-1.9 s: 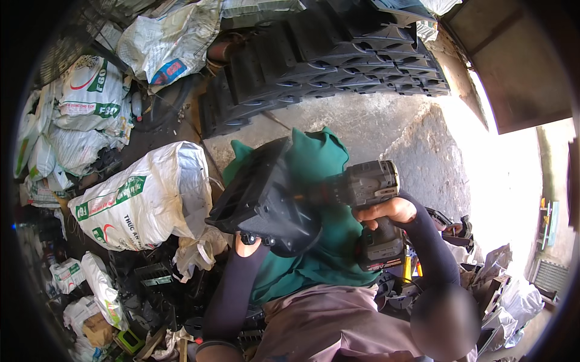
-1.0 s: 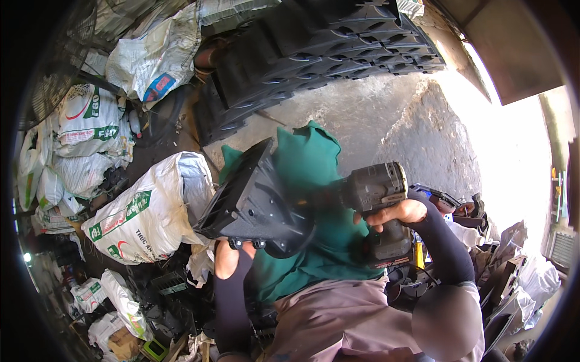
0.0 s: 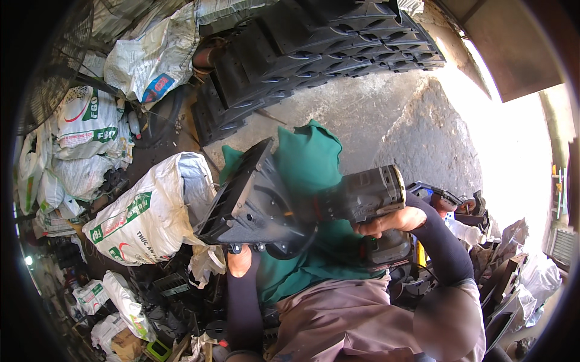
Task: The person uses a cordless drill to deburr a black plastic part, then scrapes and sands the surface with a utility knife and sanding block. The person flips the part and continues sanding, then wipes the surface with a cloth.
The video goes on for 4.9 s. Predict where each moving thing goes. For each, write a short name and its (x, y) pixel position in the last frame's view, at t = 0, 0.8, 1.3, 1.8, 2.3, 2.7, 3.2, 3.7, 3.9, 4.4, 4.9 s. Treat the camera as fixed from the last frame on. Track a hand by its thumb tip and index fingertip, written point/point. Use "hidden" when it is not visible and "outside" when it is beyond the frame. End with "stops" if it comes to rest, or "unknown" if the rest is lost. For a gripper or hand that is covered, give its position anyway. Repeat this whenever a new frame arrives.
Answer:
cordless drill: (372, 205) (381, 197) stops
black plastic funnel-shaped part: (256, 207) (276, 197) (279, 197) (278, 198) (283, 197) (281, 198) (281, 198) (280, 198) (282, 198) (283, 198) (287, 196)
left hand: (241, 231)/(246, 224) (270, 224)/(272, 215) (271, 222)/(272, 213) (275, 223)/(273, 209) (279, 221)/(282, 198) (278, 223)/(281, 198) (277, 221)/(283, 197) (276, 221)/(281, 199) (279, 216)/(281, 199) (279, 215)/(282, 205) (281, 222)/(281, 205)
right hand: (362, 235)/(352, 226) (379, 215)/(361, 201) (378, 214)/(360, 199) (379, 216)/(362, 201) (382, 216)/(364, 195) (381, 216)/(361, 192) (376, 208)/(369, 203) (378, 217)/(357, 194) (379, 217)/(360, 194) (376, 216)/(359, 193) (381, 215)/(365, 195)

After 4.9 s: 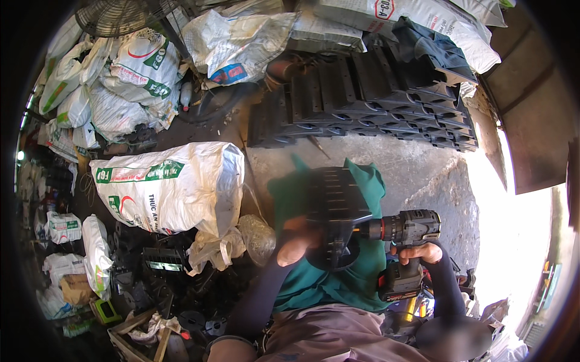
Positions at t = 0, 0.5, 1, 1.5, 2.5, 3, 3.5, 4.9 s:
left hand: (319, 238)/(326, 223) (316, 238)/(320, 223) (315, 239)/(318, 225) (312, 237)/(317, 228) (306, 232)/(309, 239) (283, 228)/(290, 229) (278, 233)/(283, 229) (273, 279)/(287, 278)
right hand: (404, 256)/(395, 237) (401, 254)/(394, 234) (399, 255)/(392, 236) (399, 255)/(393, 238) (402, 253)/(394, 232) (405, 252)/(395, 233) (405, 253)/(394, 233) (390, 249)/(384, 244)

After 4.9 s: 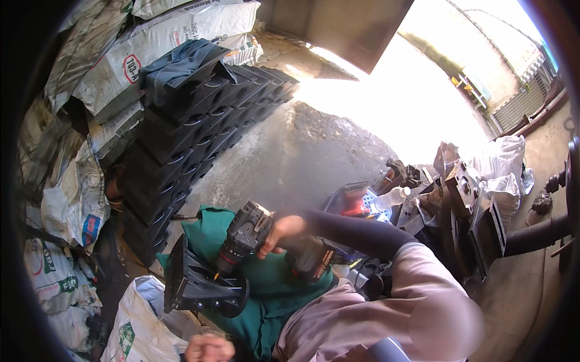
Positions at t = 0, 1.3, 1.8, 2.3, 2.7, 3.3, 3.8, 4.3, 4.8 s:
cordless drill: (267, 240) (279, 232) (273, 233) (277, 231) (277, 233) (283, 233) (276, 240) (266, 287) (260, 295)
black plastic funnel-shaped part: (199, 284) (205, 278) (211, 274) (193, 285) (184, 291) (195, 286) (199, 286) (189, 295) (204, 292)
left hand: (205, 353)/(214, 345) (224, 297)/(229, 299) (223, 289)/(227, 282) (214, 290)/(212, 283) (201, 301)/(213, 294) (215, 297)/(218, 291) (212, 306)/(213, 297) (217, 317)/(205, 304) (234, 319)/(234, 306)
right hand: (267, 252)/(260, 253) (283, 244)/(266, 237) (279, 245)/(258, 234) (283, 245)/(264, 235) (284, 245)/(265, 235) (290, 246)/(274, 238) (281, 259)/(268, 255) (283, 292)/(258, 277) (267, 297)/(244, 282)

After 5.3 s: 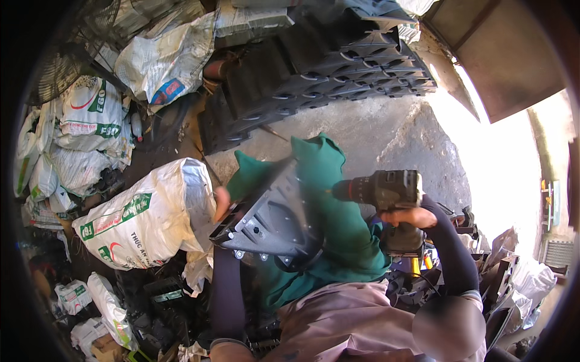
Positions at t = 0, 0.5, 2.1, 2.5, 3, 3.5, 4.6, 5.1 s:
cordless drill: (392, 202) (414, 219) (384, 185) (382, 180) (379, 180) (380, 179) (377, 177) (375, 179)
black plastic funnel-shaped part: (272, 220) (260, 185) (292, 200) (290, 195) stops
left hand: (216, 190)/(254, 197) (244, 213)/(251, 206) (246, 194)/(256, 195) (261, 186)/(266, 176) (268, 187)/(270, 181) (279, 186)/(279, 183) stops
right hand: (382, 218)/(377, 208) (409, 226)/(404, 222) (387, 199)/(370, 180) (385, 193)/(368, 176) (383, 189)/(364, 175) (384, 190)/(365, 175) (380, 186)/(360, 174) (376, 189)/(357, 175)

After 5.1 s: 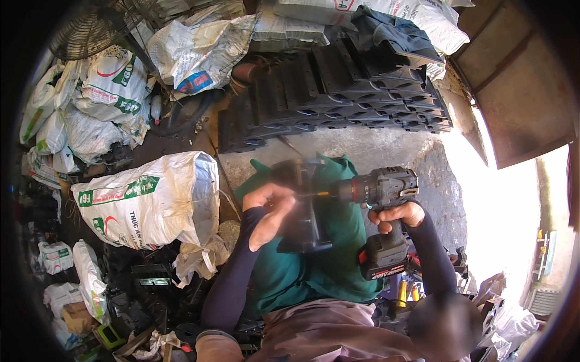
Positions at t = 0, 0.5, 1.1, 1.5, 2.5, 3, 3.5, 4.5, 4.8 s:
cordless drill: (382, 207) (379, 210) (384, 212) (397, 224) (395, 232) (391, 232) (391, 233) (390, 233) (386, 233)
left hand: (293, 199)/(291, 196) (272, 158)/(289, 174) (248, 167)/(267, 169) (226, 220)/(228, 208) (275, 224)/(278, 219) (290, 223)/(289, 218) (293, 230)/(292, 228) (292, 230)/(290, 228) (279, 210)/(286, 209)
right hand: (382, 217)/(366, 201) (378, 224)/(367, 205) (384, 226)/(370, 208) (395, 237)/(383, 213) (395, 249)/(382, 228) (395, 247)/(377, 228) (394, 247)/(378, 228) (388, 247)/(376, 235) (385, 250)/(371, 230)

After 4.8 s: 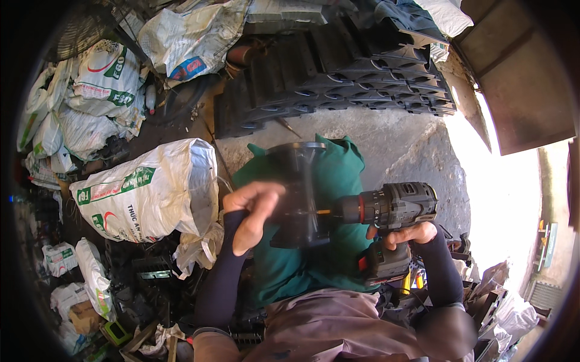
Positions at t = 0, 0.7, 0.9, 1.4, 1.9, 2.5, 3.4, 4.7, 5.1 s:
cordless drill: (391, 220) (391, 225) (400, 229) (405, 210) (394, 177) (389, 173) (388, 175) (384, 174) (382, 175)
left hand: (277, 197)/(284, 196) (254, 172)/(280, 170) (220, 186)/(219, 175) (212, 203)/(216, 195) (273, 170)/(275, 164) (287, 166)/(285, 161) (288, 175)/(288, 165) (287, 164)/(288, 161) (271, 129)/(294, 144)
right hand: (391, 238)/(376, 216) (392, 253)/(379, 229) (397, 254)/(386, 227) (403, 231)/(395, 201) (394, 187)/(379, 168) (390, 180)/(372, 166) (387, 181)/(370, 170) (384, 181)/(366, 169) (382, 185)/(366, 170)

